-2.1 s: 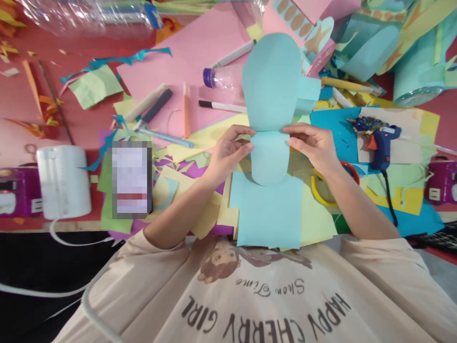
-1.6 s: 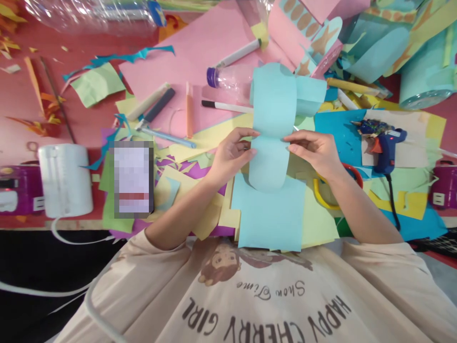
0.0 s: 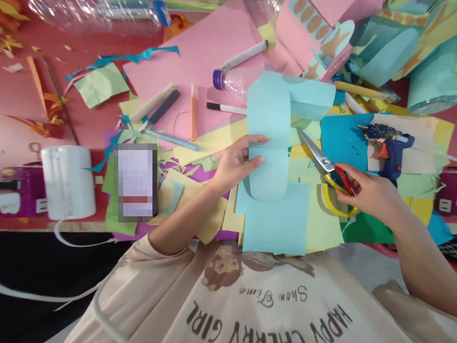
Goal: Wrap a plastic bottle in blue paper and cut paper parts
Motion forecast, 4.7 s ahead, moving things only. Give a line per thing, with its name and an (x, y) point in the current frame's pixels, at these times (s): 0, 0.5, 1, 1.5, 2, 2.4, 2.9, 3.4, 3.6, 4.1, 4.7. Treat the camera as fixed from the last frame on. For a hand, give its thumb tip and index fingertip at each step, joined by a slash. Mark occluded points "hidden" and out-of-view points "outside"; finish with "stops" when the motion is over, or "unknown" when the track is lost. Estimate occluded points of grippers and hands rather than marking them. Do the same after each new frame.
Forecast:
long rounded light blue paper piece: (268, 136) (271, 136) (271, 136) (275, 144) (275, 147) (281, 152) (282, 154) stops
scissors with red and yellow handles: (330, 169) (367, 176) (361, 179) (350, 187) (354, 185) (343, 185) (340, 182) stops
left hand: (268, 157)/(267, 142) (268, 160)/(268, 143) (267, 159)/(268, 144) (270, 167)/(274, 149) (267, 168)/(274, 145) (270, 175)/(280, 153) (269, 176)/(282, 155) stops
right hand: (337, 191)/(336, 166) (356, 192)/(360, 170) (348, 192)/(351, 175) (339, 201)/(345, 187) (344, 200)/(347, 178) (334, 201)/(335, 180) (329, 198)/(331, 182) (329, 198)/(331, 181) stops

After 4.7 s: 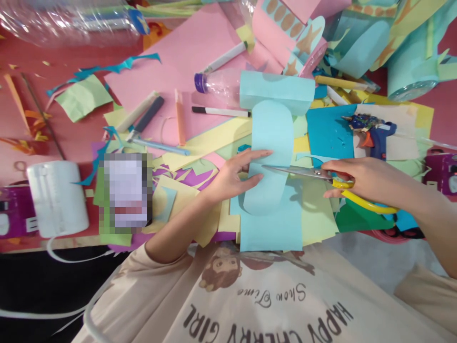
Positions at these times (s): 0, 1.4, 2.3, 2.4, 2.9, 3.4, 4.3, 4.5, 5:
long rounded light blue paper piece: (271, 153) (271, 151) (272, 151) (272, 151) (261, 141) (249, 114) (270, 120) (269, 133) (262, 186)
short rounded light blue paper piece: hidden hidden hidden hidden hidden (255, 174) (263, 183) (254, 171) (254, 171)
scissors with red and yellow handles: (327, 175) (319, 175) (316, 174) (315, 174) (320, 171) (339, 156) (341, 152) stops
left hand: (260, 175)/(271, 153) (260, 175)/(273, 153) (261, 176)/(273, 153) (261, 176)/(273, 154) (257, 168)/(262, 144) (248, 151)/(246, 139) (262, 170)/(265, 153) (255, 160)/(259, 143) (233, 138)/(235, 123)
right hand: (320, 194)/(322, 177) (315, 193)/(312, 175) (307, 192)/(312, 177) (306, 190)/(311, 177) (313, 186)/(314, 171) (334, 165)/(339, 152) (275, 148)/(288, 140) (275, 150)/(290, 140) (272, 180)/(271, 174)

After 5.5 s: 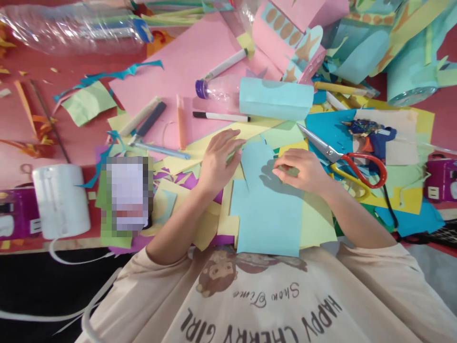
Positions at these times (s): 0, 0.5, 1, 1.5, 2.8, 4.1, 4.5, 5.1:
large pale yellow paper sheet: hidden hidden hidden hidden hidden (260, 125) (265, 131) (292, 151)
left hand: (239, 148)/(246, 144) (236, 147)/(243, 136) (236, 138)/(239, 130) (230, 130)/(234, 138) (229, 130)/(232, 134) (233, 143)/(236, 124) (233, 137)/(236, 125) (231, 138)/(236, 125)
right hand: (273, 171)/(276, 172) (268, 180)/(260, 174) (269, 172)/(264, 169) (270, 171)/(264, 169) (256, 144)/(247, 140) (266, 145)/(256, 136) (276, 153)/(266, 142) (340, 193)/(334, 182)

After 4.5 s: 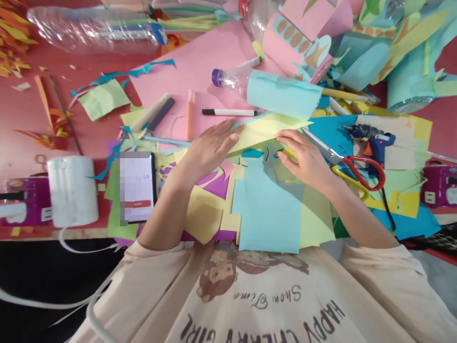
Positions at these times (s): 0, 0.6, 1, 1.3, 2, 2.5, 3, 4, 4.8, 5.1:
long rounded light blue paper piece: (261, 198) (261, 198) (261, 198) (261, 198) (261, 198) (261, 198) (261, 198) (271, 228) (202, 127) (202, 127)
short rounded light blue paper piece: (256, 175) (256, 175) (256, 175) (258, 174) (253, 160) (217, 191) (232, 222) (214, 198) (235, 203) (240, 201)
large pale yellow paper sheet: (270, 131) (295, 152) (338, 171) (368, 185) (329, 182) (323, 183) (318, 180) (291, 188) (293, 196) (294, 197)
left hand: (239, 137)/(242, 126) (237, 138)/(242, 125) (246, 153)/(249, 140) (255, 183)/(255, 166) (234, 154)/(233, 156) (241, 177)/(247, 176) (229, 204)/(235, 208) (200, 177)/(201, 183) (231, 182)/(235, 186) (235, 177)/(241, 174)
right hand: (280, 153)/(271, 143) (340, 193)/(334, 182) unknown

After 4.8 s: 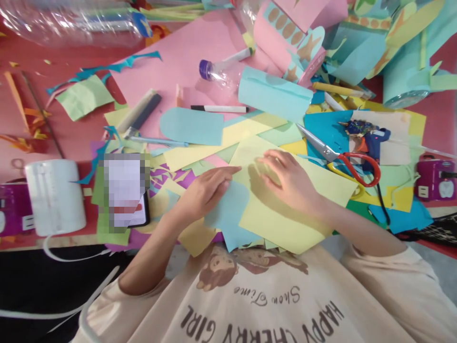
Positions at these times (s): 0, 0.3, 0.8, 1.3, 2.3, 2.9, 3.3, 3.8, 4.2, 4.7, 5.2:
short rounded light blue paper piece: (230, 204) (236, 201) (254, 161) (253, 154) (249, 155) (250, 159) (251, 154) stops
large pale yellow paper sheet: (289, 195) (290, 196) (295, 200) stops
white marker pen: (219, 109) (219, 109) (219, 109) (219, 109) (219, 109) (229, 107) (283, 139) (280, 140) (286, 138) (312, 141) (291, 168)
black marker cap: hidden hidden hidden hidden hidden hidden hidden hidden hidden (261, 157) (261, 138)
left hand: (225, 183)/(230, 187) (229, 177)/(235, 174) (238, 144)/(241, 138) (256, 189)/(263, 169) (261, 193)/(262, 170) (260, 192)/(261, 171) (264, 189)/(262, 171) (263, 190)/(266, 168) (263, 190)/(266, 167) (254, 180)/(265, 166) (252, 178)/(264, 167)
right hand: (261, 173)/(255, 159) (267, 202)/(263, 174) (278, 195)/(268, 182) (274, 196)/(261, 180) (251, 148)/(240, 144) (233, 114)/(229, 109) (274, 139)/(269, 131) (269, 140)/(269, 135) (277, 135)/(277, 130) (311, 133)/(297, 121) (271, 161)/(273, 151)

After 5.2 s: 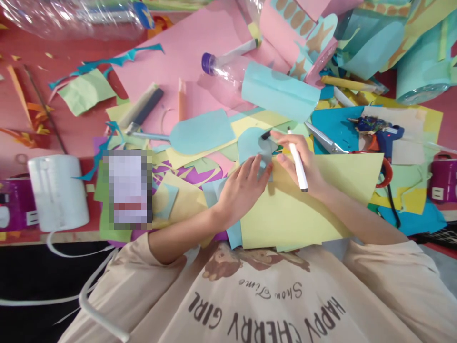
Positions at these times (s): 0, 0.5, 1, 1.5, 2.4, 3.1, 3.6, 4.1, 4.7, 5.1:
white marker pen: (298, 167) (310, 157) (306, 156) (306, 156) (321, 149) (305, 144) (302, 150) (288, 155) (281, 157) (282, 156)
black marker cap: (266, 135) (278, 116) (278, 116) (278, 116) (280, 118) (254, 146) (259, 152) hidden hidden hidden
left hand: (256, 177)/(269, 165) (257, 179)/(273, 166) (256, 179)/(274, 166) (256, 178)/(273, 167) (269, 125)/(280, 118) (253, 151)/(256, 148) (263, 157)/(263, 154) stops
right hand: (277, 158)/(279, 149) (286, 150)/(284, 152) (282, 151)/(292, 161) (282, 151)/(290, 161) (327, 130)/(302, 126) (307, 134)/(290, 140) (300, 144)/(289, 149) (300, 148)/(285, 152) (293, 153)/(286, 158) (291, 153)/(285, 158)

